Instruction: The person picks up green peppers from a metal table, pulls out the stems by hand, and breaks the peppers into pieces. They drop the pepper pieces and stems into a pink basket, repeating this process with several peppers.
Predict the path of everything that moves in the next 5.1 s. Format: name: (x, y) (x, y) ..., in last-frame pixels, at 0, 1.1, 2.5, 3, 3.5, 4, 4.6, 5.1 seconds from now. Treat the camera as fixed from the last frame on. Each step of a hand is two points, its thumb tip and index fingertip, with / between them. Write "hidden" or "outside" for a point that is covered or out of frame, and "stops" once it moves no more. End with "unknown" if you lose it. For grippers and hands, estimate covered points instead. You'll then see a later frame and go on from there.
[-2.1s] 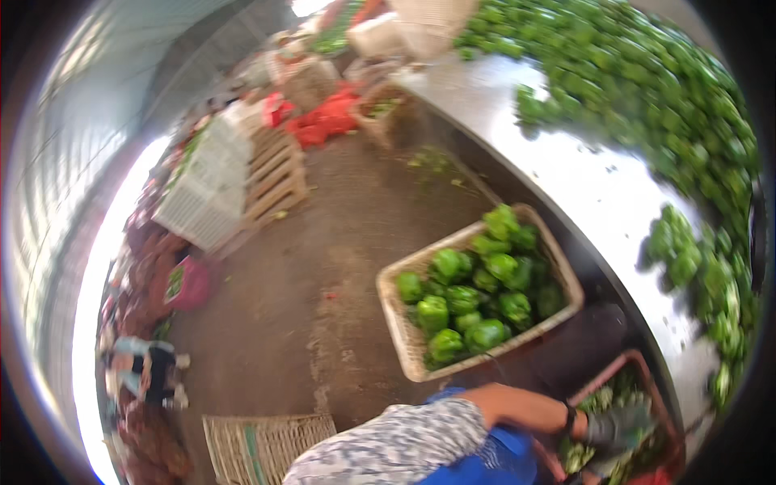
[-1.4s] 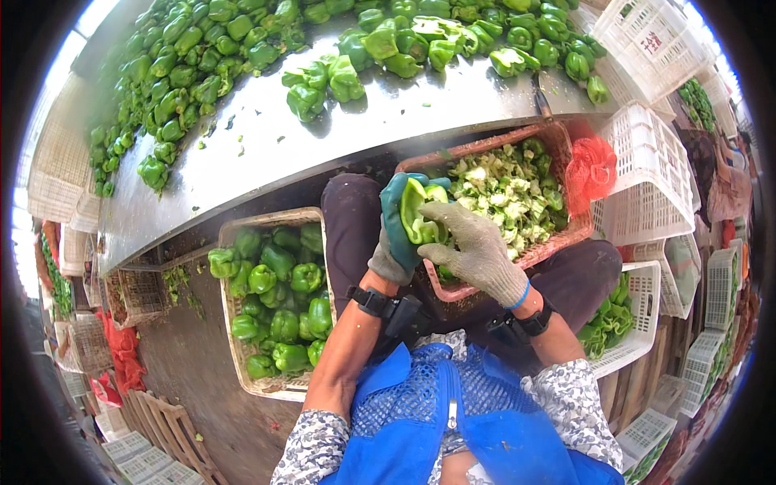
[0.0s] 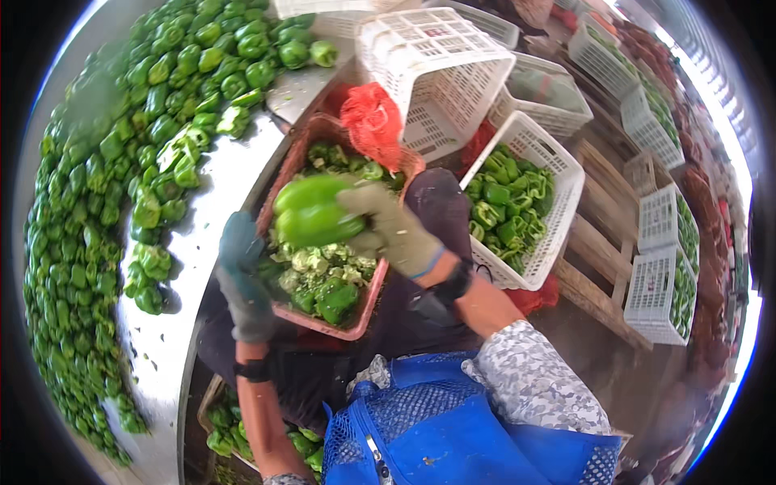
cut green pepper with core: (234, 121) (235, 118) (218, 224) (230, 219) (230, 210) (243, 210) (222, 211) (198, 216)
left hand: (233, 238)/(247, 211) (226, 216)/(241, 208) (211, 213)/(235, 197) (224, 213)/(243, 202) (241, 207)/(236, 196) (261, 215)/(242, 206) (237, 206)/(217, 197) (189, 216)/(195, 206)
right hand: (356, 192)/(334, 198) (242, 128)/(239, 108) (254, 225)/(227, 198) (249, 224)/(239, 198) (244, 199)/(242, 189) (243, 207)/(249, 202) (229, 179)/(232, 195) (223, 149)/(225, 169)

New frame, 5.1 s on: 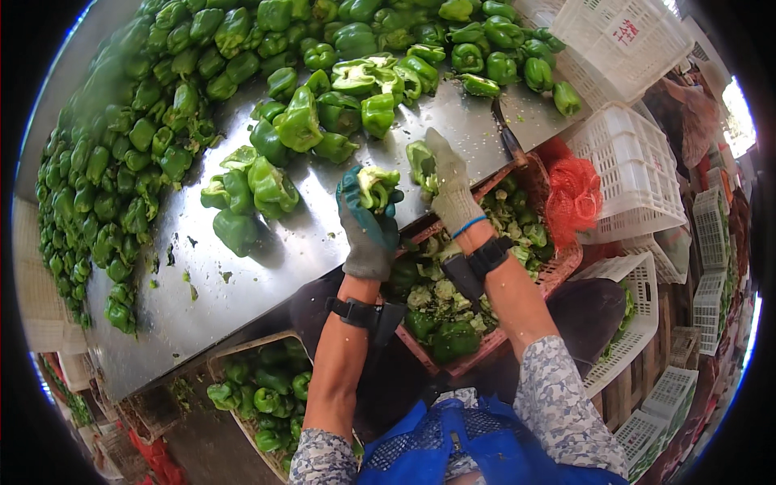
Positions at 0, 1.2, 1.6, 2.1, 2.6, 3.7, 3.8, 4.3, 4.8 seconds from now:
cut green pepper with core: (377, 188) (408, 199) (405, 199) (408, 212) (411, 214) (457, 259) stops
torn green pepper piece: (421, 164) (385, 158) stops
pale pepper core: hidden hidden hidden hidden (441, 173) (434, 137) stops
left hand: (356, 175)/(365, 165) (383, 173)/(409, 177) (394, 185)/(413, 179) (403, 190)/(417, 185) (400, 190)/(413, 183) (467, 254)/(473, 227) (456, 241)/(462, 226) (466, 247)/(481, 230) (466, 253)/(461, 230)
right hand: (439, 127)/(421, 146) (424, 154)/(419, 158) (402, 209)/(405, 178) (402, 188)/(409, 182) (449, 139)/(438, 159) (462, 272)/(463, 246) (454, 275)/(457, 247) (469, 263)/(470, 249) (473, 281)/(479, 251)

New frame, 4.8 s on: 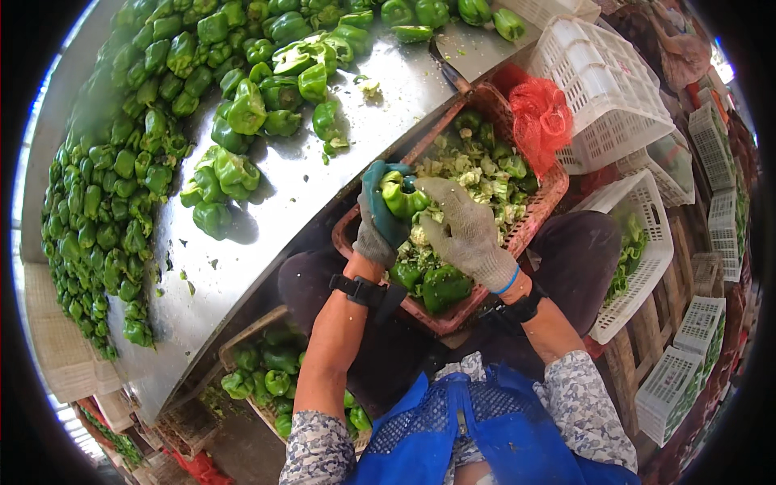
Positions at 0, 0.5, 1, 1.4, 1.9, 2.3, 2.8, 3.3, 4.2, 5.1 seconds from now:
cut green pepper with core: (403, 196) (432, 160) (421, 190) (431, 196) (466, 221) (652, 218) hidden hidden hidden hidden
torn green pepper piece: (327, 121) (327, 121) (327, 121) (327, 121) (327, 121) (327, 121) (327, 121) (334, 132) (354, 158) (386, 173)
left hand: (413, 185)/(407, 165) (371, 153)/(402, 159) (380, 159)/(404, 144) (387, 154)/(431, 140) (420, 168)/(458, 154) (425, 154)/(461, 160) (389, 155)/(418, 176) (294, 168)/(322, 172) (318, 154)/(341, 130) (365, 161)/(399, 148)
right hand: (430, 213)/(423, 178) (443, 159)/(434, 165) (433, 163)/(420, 178) (423, 213)/(433, 167) (458, 226)/(476, 206) (650, 213)/(667, 209) (517, 129)/(513, 126) (345, 128)/(322, 110) (360, 141)/(369, 152) (385, 185)/(405, 184)

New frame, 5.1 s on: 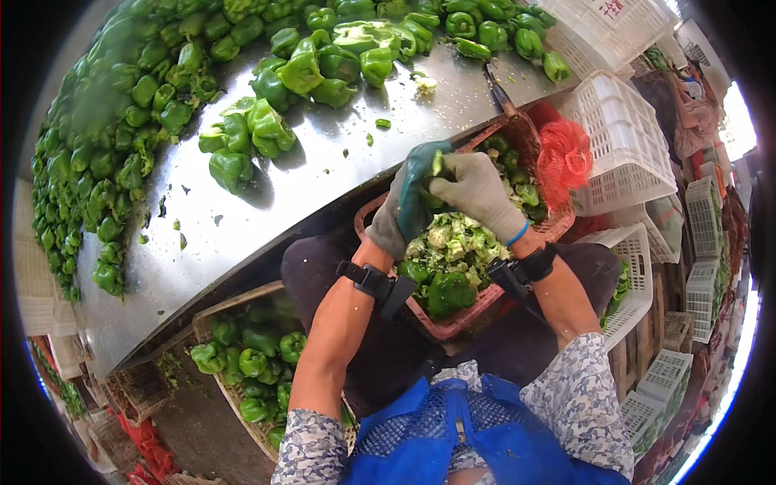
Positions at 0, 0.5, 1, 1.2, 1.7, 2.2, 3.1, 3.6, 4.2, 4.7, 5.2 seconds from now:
torn green pepper piece: (436, 167) (429, 161) (459, 154) (469, 170) (664, 253) hidden hidden hidden hidden hidden hidden
light green pepper half: (376, 65) (376, 65) (376, 65) (376, 65) (376, 65) (376, 65) (376, 65) (397, 71) (395, 120) (395, 130) (423, 143)
left hand: (422, 150)/(450, 148) (399, 135)/(429, 125) (438, 153)/(460, 140) (426, 139)/(453, 126) (420, 144)/(452, 144) (452, 155)/(470, 158) (396, 138)/(384, 118) (382, 121)/(376, 107) (364, 109)/(400, 99) (400, 125)/(406, 122) (436, 146)/(411, 118)
right hand: (431, 178)/(446, 183) (472, 208)/(481, 200) (461, 176)/(465, 153) (488, 173)/(472, 161) (652, 257)/(666, 258) (648, 206)/(642, 201) (411, 88)/(418, 74) (391, 79)/(406, 49) (408, 130)/(400, 91) (408, 146)/(411, 122) (430, 141)/(443, 134)

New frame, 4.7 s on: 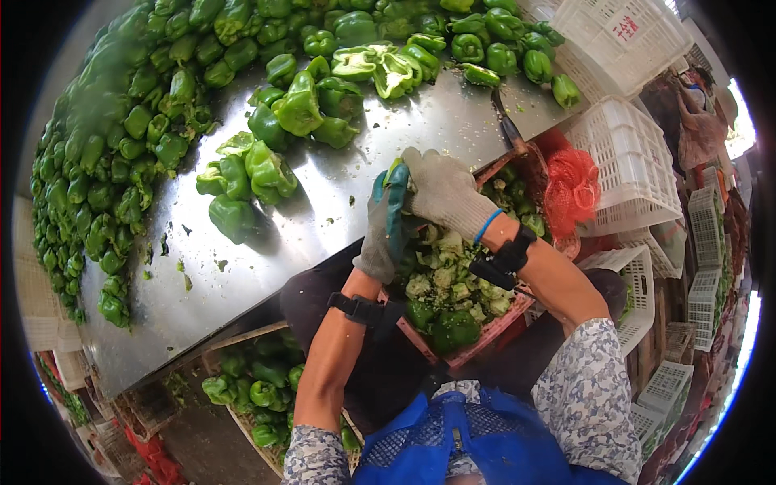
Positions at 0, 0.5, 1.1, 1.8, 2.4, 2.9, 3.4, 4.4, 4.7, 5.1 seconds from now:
light green pepper half: (398, 176) (427, 189) (457, 244) (443, 238) (453, 227) (462, 230) (450, 217) (450, 231) (476, 230) (488, 239)
pale pepper core with stem: hidden hidden hidden hidden hidden hidden hidden (493, 273) (483, 252) hidden
left hand: (403, 168)/(409, 161) (440, 192)/(414, 160) (471, 261)/(461, 219) (435, 219)/(435, 201) (453, 212)/(454, 202) (472, 223)/(467, 208) (444, 217)/(445, 198) (437, 199)/(453, 207) (465, 215)/(463, 207) (493, 241)/(483, 208)
right hand: (411, 190)/(414, 163) (434, 180)/(447, 170) (463, 227)/(439, 232) (433, 221)/(431, 211) (446, 226)/(435, 218) (444, 233)/(442, 220) (437, 209)/(430, 211) (485, 265)/(472, 245) (507, 222)/(487, 212) (523, 219)/(485, 205)

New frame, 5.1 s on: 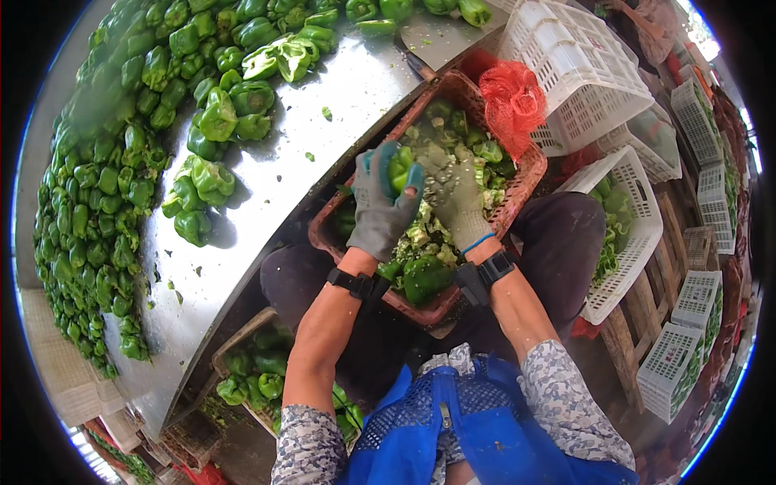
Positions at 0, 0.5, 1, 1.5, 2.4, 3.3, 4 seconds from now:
light green pepper half: (400, 170) (356, 168) (385, 156) (351, 166) (396, 171) hidden hidden
left hand: (419, 173)/(397, 144) (320, 147)/(363, 131) (362, 152)/(382, 136) (313, 146)/(356, 130) (394, 159)/(391, 131) (377, 163)/(385, 157) (283, 158)/(296, 153)
right hand: (464, 147)/(422, 146) (429, 150)/(412, 145) (374, 172)/(384, 181) (415, 178)/(420, 172) (418, 159)/(412, 168) (615, 215)/(614, 214) (416, 166)/(417, 144)

